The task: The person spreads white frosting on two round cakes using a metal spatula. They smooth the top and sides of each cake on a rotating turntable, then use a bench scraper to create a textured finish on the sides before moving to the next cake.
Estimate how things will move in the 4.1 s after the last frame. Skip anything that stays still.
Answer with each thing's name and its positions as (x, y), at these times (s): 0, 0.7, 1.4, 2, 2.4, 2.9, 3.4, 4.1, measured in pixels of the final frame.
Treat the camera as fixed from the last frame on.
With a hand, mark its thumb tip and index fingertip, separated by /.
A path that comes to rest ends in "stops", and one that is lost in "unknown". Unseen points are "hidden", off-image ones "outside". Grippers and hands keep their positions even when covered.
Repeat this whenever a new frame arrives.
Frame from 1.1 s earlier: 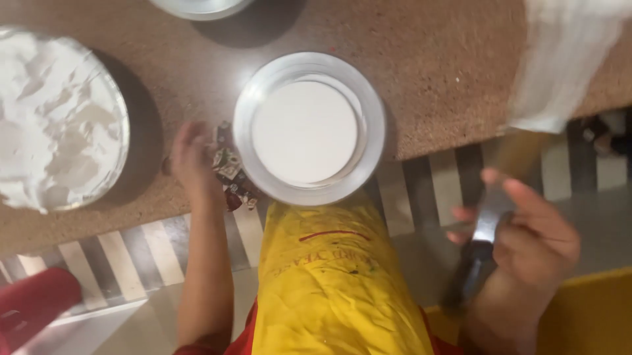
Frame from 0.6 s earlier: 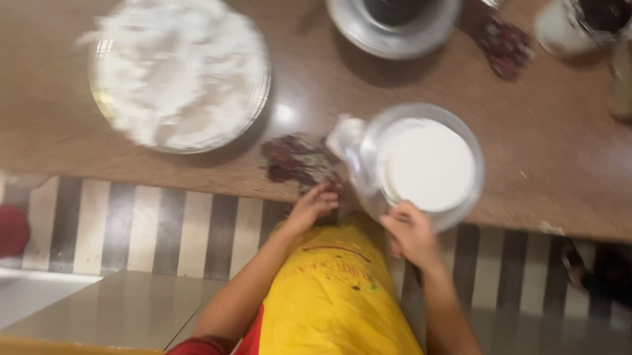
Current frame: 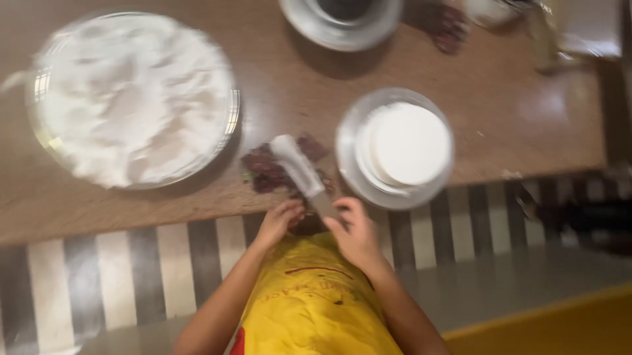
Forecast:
metal spatula with black handle: (320, 200) (442, 229) (366, 218) (330, 187) (509, 326) (467, 287) (439, 268) (462, 266)
left hand: (296, 208)/(302, 203) (345, 233)/(346, 231) (328, 178)/(345, 175) (302, 163)/(309, 173) (333, 221)/(336, 223) (418, 278)/(426, 257) (402, 270)/(412, 243) (363, 233)/(359, 216)
right hand: (332, 219)/(342, 201) (442, 246)/(450, 227) (379, 239)/(371, 222) (343, 221)/(341, 200) (514, 339)/(518, 320) (466, 287)/(465, 271) (433, 264)/(428, 252) (457, 274)/(461, 252)

